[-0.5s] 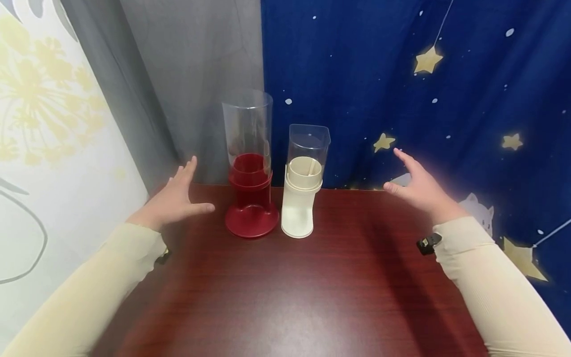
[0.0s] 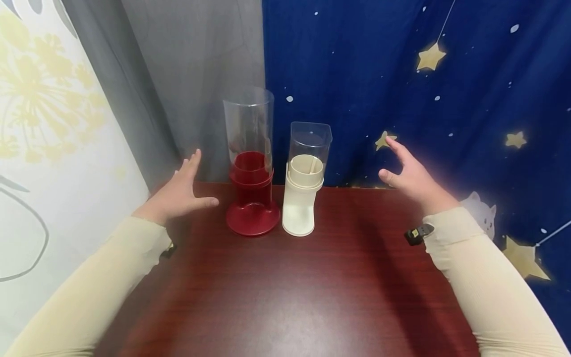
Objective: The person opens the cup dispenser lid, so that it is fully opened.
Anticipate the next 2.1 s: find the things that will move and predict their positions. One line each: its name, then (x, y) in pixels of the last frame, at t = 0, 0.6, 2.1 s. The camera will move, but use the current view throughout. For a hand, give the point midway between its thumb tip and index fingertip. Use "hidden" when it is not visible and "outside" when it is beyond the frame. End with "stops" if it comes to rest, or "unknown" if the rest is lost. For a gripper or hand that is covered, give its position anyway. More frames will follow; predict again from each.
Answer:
right hand: (376, 152) (368, 144) (332, 121)

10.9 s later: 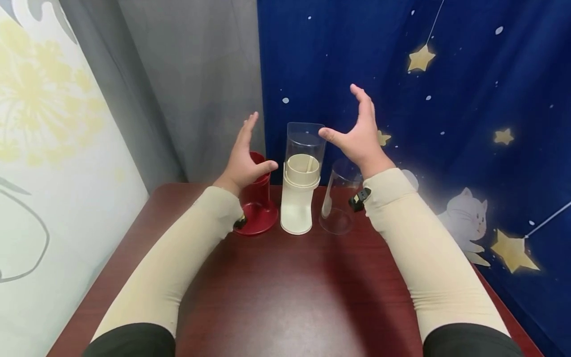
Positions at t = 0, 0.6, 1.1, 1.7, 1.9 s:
left hand: (262, 135) (288, 146) (292, 162) stops
right hand: (330, 105) (302, 125) (299, 136) stops

